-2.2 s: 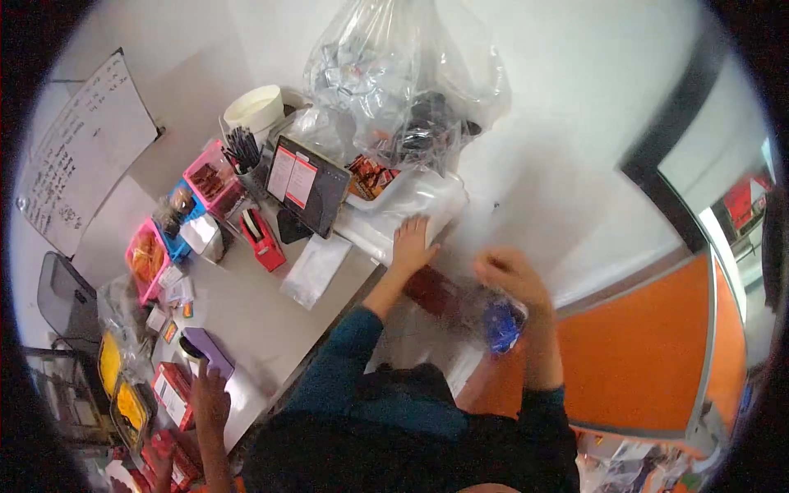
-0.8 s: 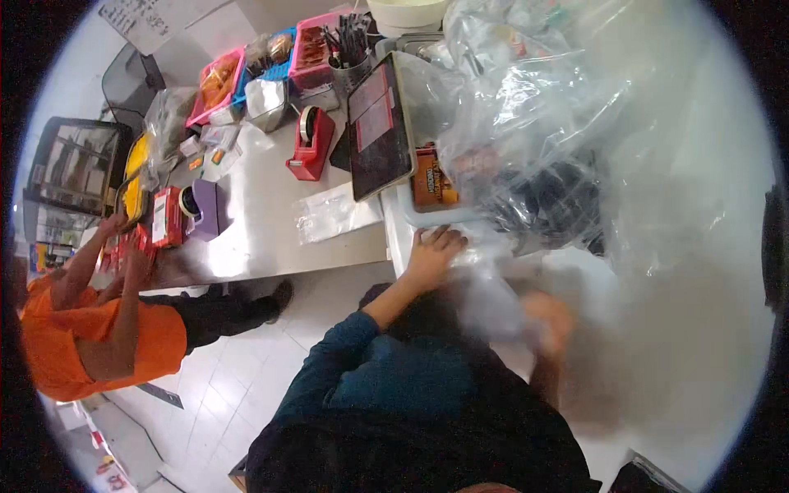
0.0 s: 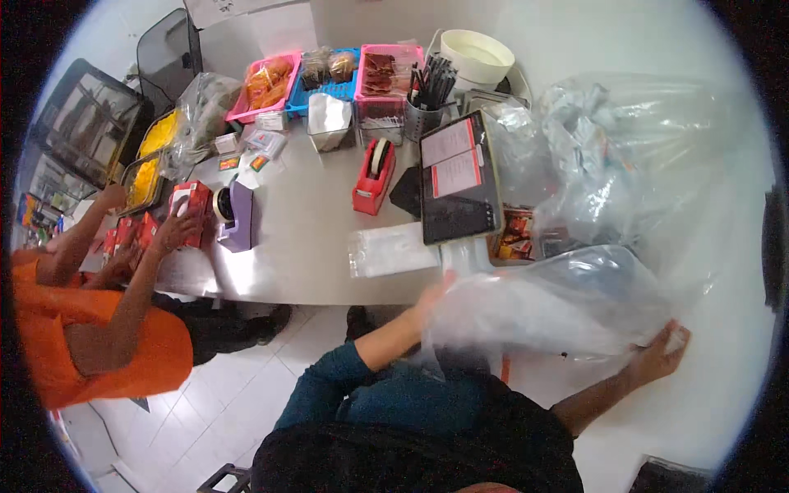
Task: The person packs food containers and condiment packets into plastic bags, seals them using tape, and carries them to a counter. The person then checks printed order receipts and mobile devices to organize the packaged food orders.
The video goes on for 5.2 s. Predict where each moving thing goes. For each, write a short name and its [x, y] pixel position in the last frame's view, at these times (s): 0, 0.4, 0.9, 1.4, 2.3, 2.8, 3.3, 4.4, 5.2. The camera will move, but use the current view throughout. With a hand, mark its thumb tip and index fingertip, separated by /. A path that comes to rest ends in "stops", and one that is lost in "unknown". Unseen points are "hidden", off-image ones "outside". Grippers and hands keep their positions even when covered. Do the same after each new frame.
large clear plastic bag: [549, 308] [458, 309] [390, 241] [403, 264] [296, 181] [293, 207] [287, 183] [298, 282] [311, 242]
left hand: [439, 271]/[503, 284] [377, 297]/[400, 290] [280, 220]/[327, 210] [329, 239]/[342, 226] [236, 215]/[233, 220] [203, 234]/[195, 240] [208, 260]/[233, 273] [248, 265]/[251, 251] [312, 237]/[330, 231]
right hand: [669, 315]/[670, 319] [627, 318]/[628, 312] [519, 286]/[543, 268] [541, 299]/[556, 299] [341, 198]/[362, 156] [413, 135]/[405, 171] [364, 74]/[363, 83] [368, 278]/[366, 270] [342, 108]/[342, 92]

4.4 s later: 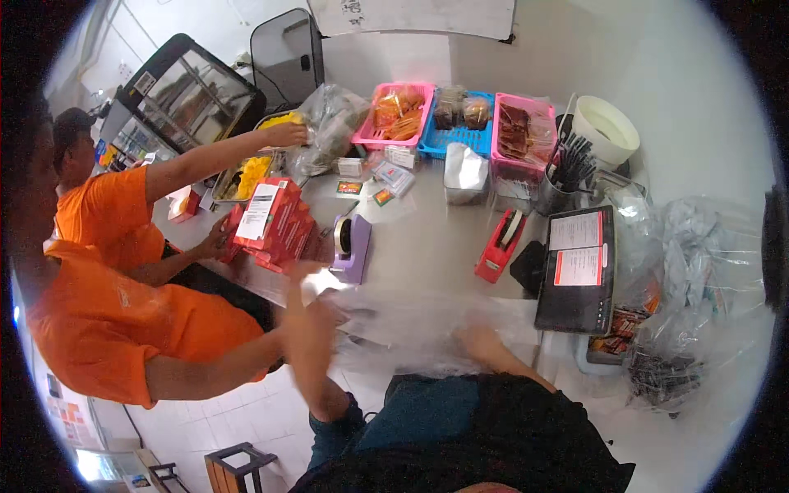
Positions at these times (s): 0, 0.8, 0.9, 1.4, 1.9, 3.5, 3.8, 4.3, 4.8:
large clear plastic bag: [401, 330] [432, 307] [435, 293] [435, 293] [435, 293] [453, 298] [444, 278] [430, 300] [415, 304]
small clear condiment packet: hidden hidden hidden [419, 98] [415, 116] hidden hidden hidden hidden
left hand: [362, 311]/[367, 297] [437, 305]/[453, 300] [449, 240]/[465, 237] [425, 88]/[418, 90] [412, 99]/[405, 96] [457, 113]/[467, 117] [524, 149]/[526, 147] [398, 304]/[402, 294] [426, 318]/[420, 289]
right hand: [464, 336]/[463, 328] [470, 160]/[473, 143] [476, 154]/[475, 141] [466, 152]/[467, 135] [462, 144]/[464, 129] [433, 305]/[435, 300] [436, 294]/[442, 291] [465, 285]/[467, 277] [441, 312]/[436, 277]

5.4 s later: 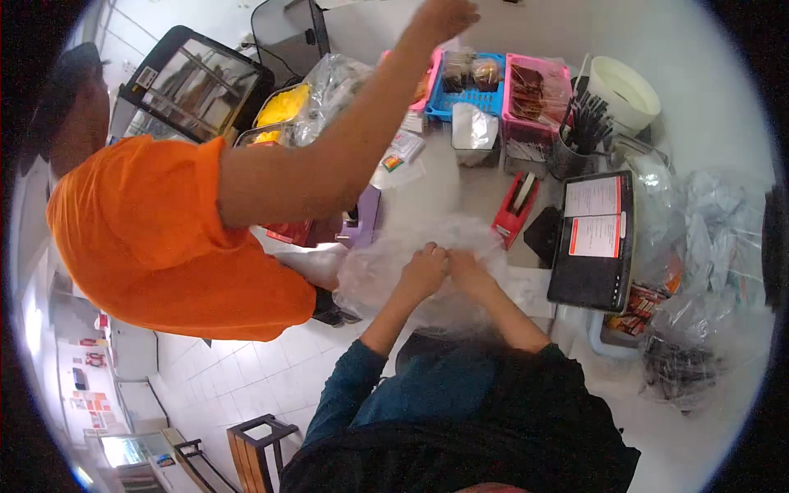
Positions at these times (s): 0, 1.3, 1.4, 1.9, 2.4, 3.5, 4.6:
large clear plastic bag: [422, 271] [428, 272] [428, 267] [380, 279] [380, 279] [380, 279] [441, 269]
red food boxes with receipt: hidden [271, 165] [278, 161] [267, 181] [267, 168] [409, 259] [390, 235]
red printed food boxes: [294, 206] [294, 206] [294, 206] [294, 206] [294, 206] [294, 206] [357, 190]
left hand: [441, 270]/[440, 253] [283, 170]/[256, 147] [291, 166]/[266, 142] [219, 181]/[249, 183] [235, 192]/[245, 182] [396, 309]/[386, 287] [362, 196]/[340, 155]
right hand: [452, 270]/[449, 255] [480, 268]/[481, 250] [478, 264]/[480, 243] [297, 169]/[298, 186] [280, 142]/[278, 163] [446, 295]/[445, 265] [468, 249]/[466, 223]

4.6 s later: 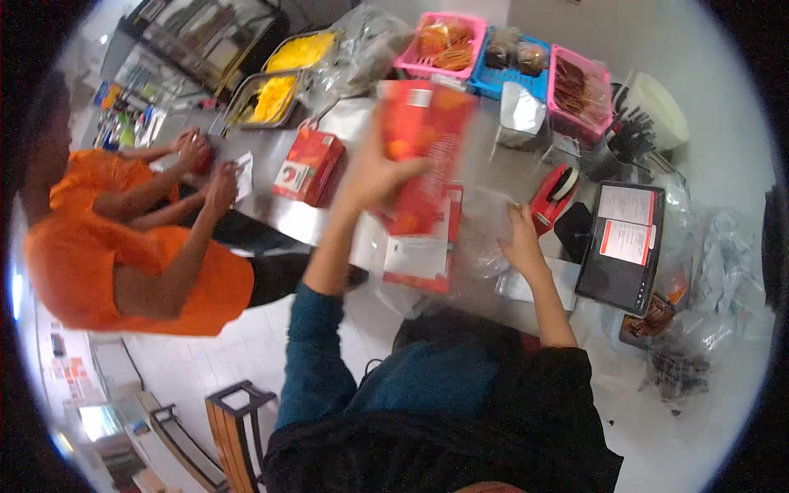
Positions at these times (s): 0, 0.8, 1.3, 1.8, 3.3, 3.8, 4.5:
large clear plastic bag: [483, 253] [493, 290] [457, 275] [475, 272] [474, 269] [456, 265] [453, 268]
red printed food boxes: [419, 154] [490, 240] [483, 230] [483, 230] hidden hidden hidden
red printed food boxes: [309, 165] [309, 165] [298, 170] [390, 156] [498, 232] stops
left hand: [424, 162]/[394, 109] [519, 243]/[484, 206] [305, 180]/[279, 138] [380, 161]/[366, 127] [467, 306]/[474, 294] [417, 223]/[418, 215] [394, 222]/[382, 223]
right hand: [504, 234]/[506, 207] [519, 280]/[527, 240] [495, 292]/[513, 262] [504, 279]/[514, 277] [600, 217]/[620, 195] [595, 227]/[618, 206] [495, 280]/[524, 252]

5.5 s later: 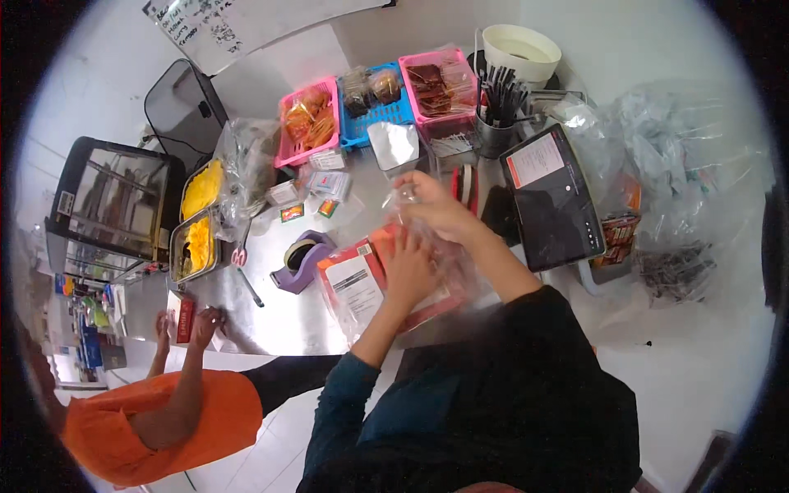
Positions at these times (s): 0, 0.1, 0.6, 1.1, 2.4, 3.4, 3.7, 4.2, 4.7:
large clear plastic bag: [397, 265] [392, 267] [394, 267] [380, 280] [378, 256] [399, 247] [392, 258] [337, 326] [340, 310]
red printed food boxes: [423, 274] [419, 269] [400, 271] stops
left hand: [439, 259]/[420, 224] [446, 258]/[431, 225] [424, 246]/[412, 225] [336, 321]/[319, 318] [424, 228]/[420, 224] [428, 213]/[421, 205] [406, 255]/[402, 224] [201, 296]/[206, 277] [253, 300]/[229, 281]
right hand: [407, 183]/[405, 174] [399, 188]/[394, 176] [424, 235]/[424, 194] [456, 296]/[454, 282] [431, 175]/[429, 181] [457, 168]/[443, 163] [455, 201]/[444, 190] [331, 272]/[321, 202] [300, 257]/[308, 249]

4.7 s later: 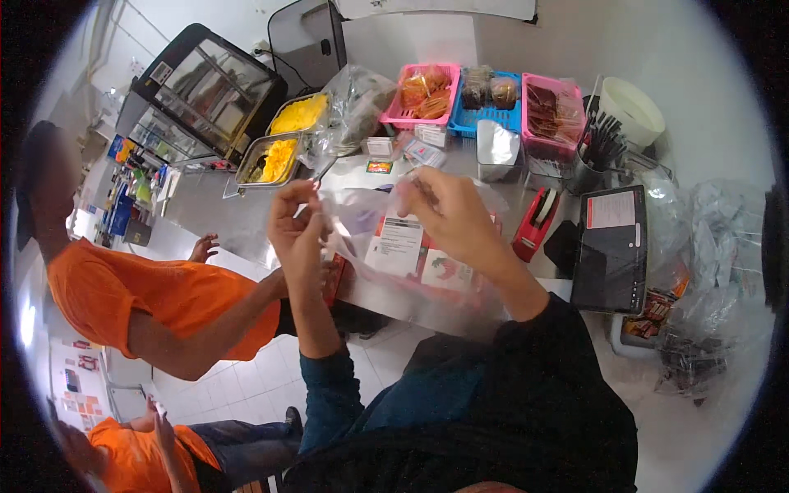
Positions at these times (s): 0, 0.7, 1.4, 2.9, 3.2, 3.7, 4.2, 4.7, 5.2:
large clear plastic bag: [413, 253] [442, 244] [419, 249] [432, 273] [450, 254] [429, 272] [439, 271] [440, 279] [436, 274]
red food boxes with receipt: [397, 244] [397, 244] [397, 244] [486, 247] [476, 218] [438, 231] stops
red printed food boxes: [454, 265] [454, 265] [454, 265] [440, 335] [473, 286] [444, 299] stops
thin white zip tie: hidden hidden hidden hidden hidden hidden hidden [501, 181] [435, 265]
left hand: [334, 210]/[321, 182] [444, 202]/[446, 185] [423, 255]/[409, 238] [395, 169]/[414, 177] [420, 187]/[432, 199] [435, 263]/[436, 258] [430, 280]/[436, 265] [421, 282]/[423, 269] [430, 266]/[426, 253]
right hand: [404, 187]/[411, 186] [438, 273]/[453, 196] [404, 238]/[403, 212] [473, 258]/[467, 249] [460, 298]/[457, 286] [517, 228]/[520, 230] [546, 163]/[546, 162] [508, 181]/[513, 174] [449, 278]/[445, 270]

